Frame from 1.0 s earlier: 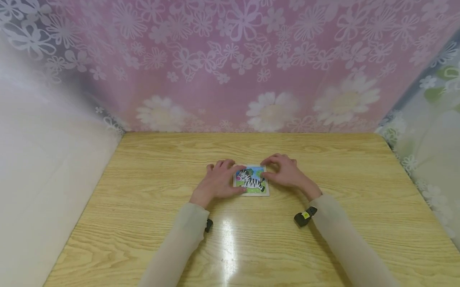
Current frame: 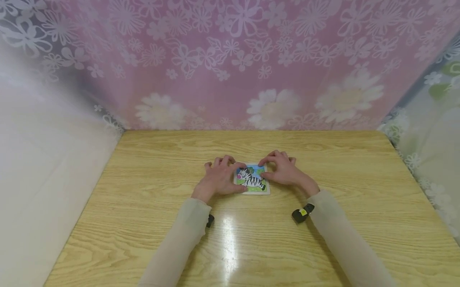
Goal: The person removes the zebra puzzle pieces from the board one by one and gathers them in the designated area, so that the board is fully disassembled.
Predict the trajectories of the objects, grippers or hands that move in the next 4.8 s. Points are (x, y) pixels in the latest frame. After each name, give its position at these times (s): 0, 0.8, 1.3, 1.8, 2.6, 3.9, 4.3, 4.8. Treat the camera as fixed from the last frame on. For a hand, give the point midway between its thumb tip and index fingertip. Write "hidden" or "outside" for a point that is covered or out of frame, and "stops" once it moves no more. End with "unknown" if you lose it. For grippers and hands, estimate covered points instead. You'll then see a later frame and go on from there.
blue sky and green tree puzzle piece: (260, 170) (261, 169) (261, 169) (262, 168) (277, 160) (284, 156) stops
right hand: (264, 171) (264, 170) (264, 169) (265, 169) (283, 157) (290, 155) (285, 156) (271, 175)

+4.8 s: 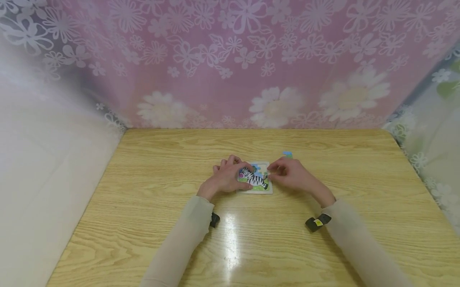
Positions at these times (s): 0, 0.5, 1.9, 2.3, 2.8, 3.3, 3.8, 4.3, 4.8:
zebra rump and tail puzzle piece: (264, 177) (264, 177) (264, 176) (270, 171) (293, 160) (301, 155) stops
right hand: (274, 174) (270, 177) (270, 173) (279, 168) (303, 157) (309, 151) (308, 153) (308, 154) (292, 165)

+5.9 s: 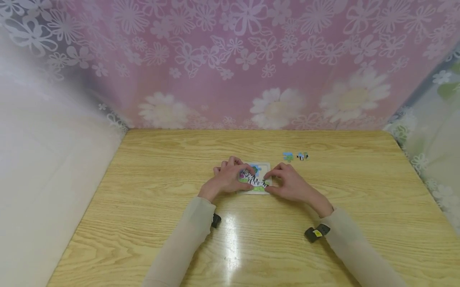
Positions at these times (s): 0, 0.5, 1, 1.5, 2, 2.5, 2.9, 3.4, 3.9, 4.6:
zebra hind leg puzzle piece: (265, 186) (265, 186) (265, 185) (265, 185) (266, 183) (280, 173) (295, 163) (309, 157) (316, 156) (316, 155)
right hand: (270, 185) (269, 185) (269, 185) (270, 184) (273, 179) (287, 168) (301, 158) (316, 153) (322, 152) (323, 152)

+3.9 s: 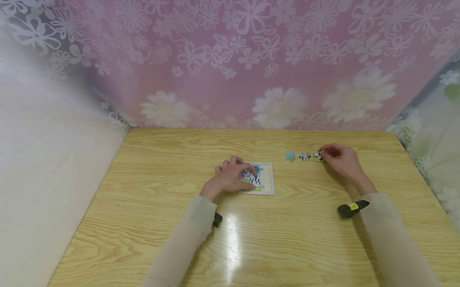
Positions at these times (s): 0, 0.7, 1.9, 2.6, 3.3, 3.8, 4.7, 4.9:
zebra mane and sky puzzle piece: (258, 169) (258, 169) (258, 169) (256, 169) (256, 168) (260, 167) (291, 169) (292, 170)
left hand: (260, 180) (260, 180) (255, 172) (255, 172) (255, 172) (255, 172) (254, 179) (252, 180)
right hand: (325, 152) (325, 152) (276, 165) (267, 170) (266, 168) (271, 166) (302, 168) (304, 168)

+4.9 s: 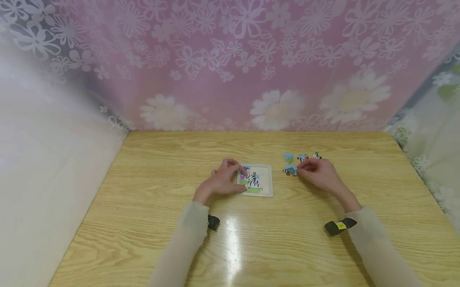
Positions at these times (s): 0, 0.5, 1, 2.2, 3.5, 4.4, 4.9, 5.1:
striped zebra body puzzle piece: (254, 179) (254, 179) (254, 179) (253, 179) (254, 178) (261, 174) (281, 172) (288, 172)
right hand: (302, 169) (301, 169) (288, 172) (262, 180) (262, 179) (269, 172) (288, 169) (295, 168)

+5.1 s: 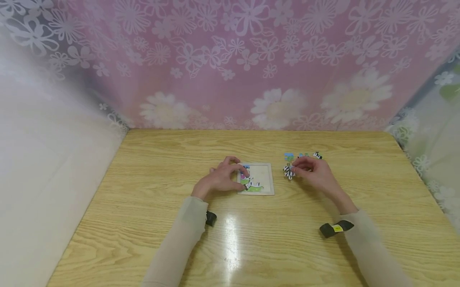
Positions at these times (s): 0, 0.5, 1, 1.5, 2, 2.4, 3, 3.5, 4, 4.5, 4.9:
striped zebra body puzzle piece: (289, 171) (306, 171) stops
right hand: (296, 168) (313, 166) (315, 166) (313, 165) (294, 174) (274, 181) (263, 187) (263, 187) (263, 188) (264, 185) (269, 182)

